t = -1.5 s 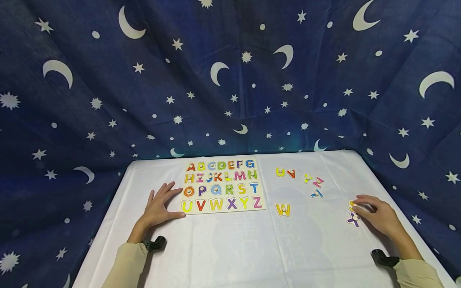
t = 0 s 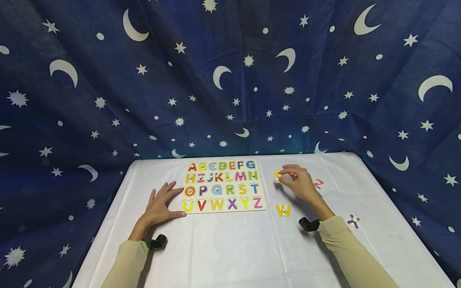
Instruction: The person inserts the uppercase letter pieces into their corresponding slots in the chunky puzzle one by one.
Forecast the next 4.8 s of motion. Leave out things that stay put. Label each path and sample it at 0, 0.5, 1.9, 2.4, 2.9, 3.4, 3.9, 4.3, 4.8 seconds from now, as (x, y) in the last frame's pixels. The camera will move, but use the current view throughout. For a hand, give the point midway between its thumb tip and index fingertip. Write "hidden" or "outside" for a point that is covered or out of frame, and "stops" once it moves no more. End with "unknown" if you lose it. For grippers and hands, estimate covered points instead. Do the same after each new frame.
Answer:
yellow letter S piece: (277, 176) (248, 185) (242, 189) stops
blue letter T piece: (317, 195) (317, 195) (317, 195) (317, 195) (317, 195) (316, 195) (315, 195) (301, 185) (272, 180)
right hand: (281, 177) (251, 184) (245, 186) (280, 180) (315, 188) (320, 196) (320, 195) (306, 187) (274, 181)

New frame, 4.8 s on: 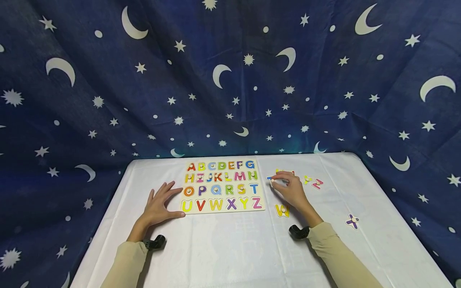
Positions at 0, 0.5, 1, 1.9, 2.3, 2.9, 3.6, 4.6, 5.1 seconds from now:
blue letter T piece: (272, 180) (254, 186) stops
yellow letter U piece: (279, 171) (279, 171) (279, 171) (279, 171) (279, 171) (279, 171) (280, 173) (244, 173) (213, 186)
right hand: (274, 182) (257, 187) (256, 189) (255, 189) (260, 185) (283, 173) (283, 173) (246, 173) (214, 186)

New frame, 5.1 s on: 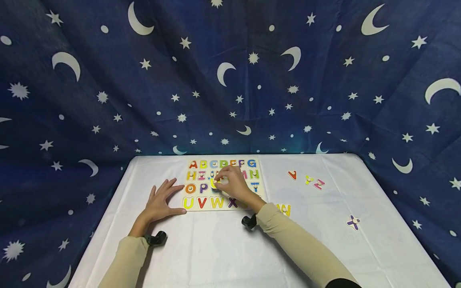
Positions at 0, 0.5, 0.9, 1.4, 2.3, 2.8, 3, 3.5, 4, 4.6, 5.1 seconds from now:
yellow letter U piece: (215, 184) (192, 198) (187, 202) stops
red letter V piece: (292, 174) (292, 174) (292, 174) (292, 174) (292, 174) (292, 174) (292, 174) (292, 173) (292, 174) (273, 170) (238, 183)
right hand: (216, 184) (194, 199) (188, 203) (188, 204) (207, 191) (257, 173) (275, 170) (295, 174) (296, 175) (274, 171) (239, 183)

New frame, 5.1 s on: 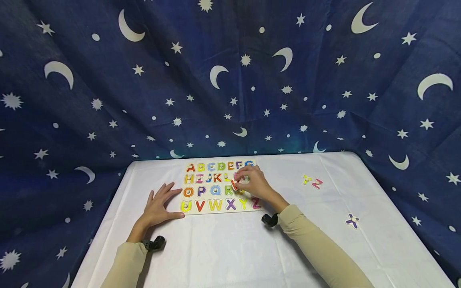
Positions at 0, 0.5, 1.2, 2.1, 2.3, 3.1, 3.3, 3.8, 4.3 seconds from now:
red letter V piece: (235, 185) (208, 199) (199, 205) stops
right hand: (236, 184) (209, 198) (199, 205) (205, 197) (215, 195) (275, 207) (281, 210) stops

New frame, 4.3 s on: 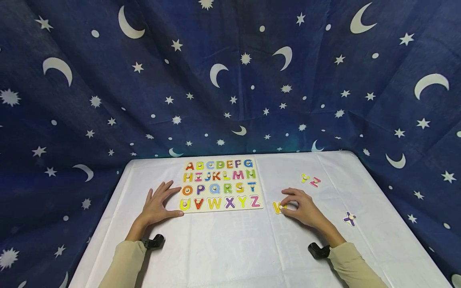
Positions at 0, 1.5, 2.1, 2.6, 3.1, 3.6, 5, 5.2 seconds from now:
yellow-orange letter W piece: (279, 208) (214, 202) stops
right hand: (282, 210) (216, 203) (216, 205) (216, 204) (230, 197) (258, 192) (352, 219) (353, 220)

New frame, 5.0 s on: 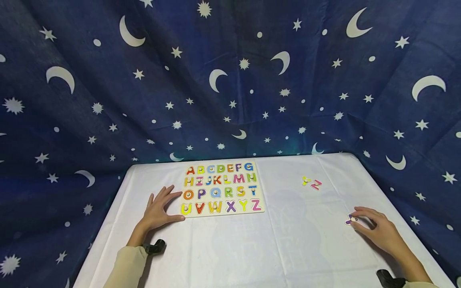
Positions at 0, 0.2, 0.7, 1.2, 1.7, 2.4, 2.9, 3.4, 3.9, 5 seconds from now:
purple letter X piece: (352, 220) (351, 220) (350, 219) (315, 198) (268, 192) (233, 205) stops
right hand: (354, 221) (354, 222) (354, 220) (318, 200) (270, 193) (237, 204) (231, 207) (231, 206) (259, 188) (306, 181)

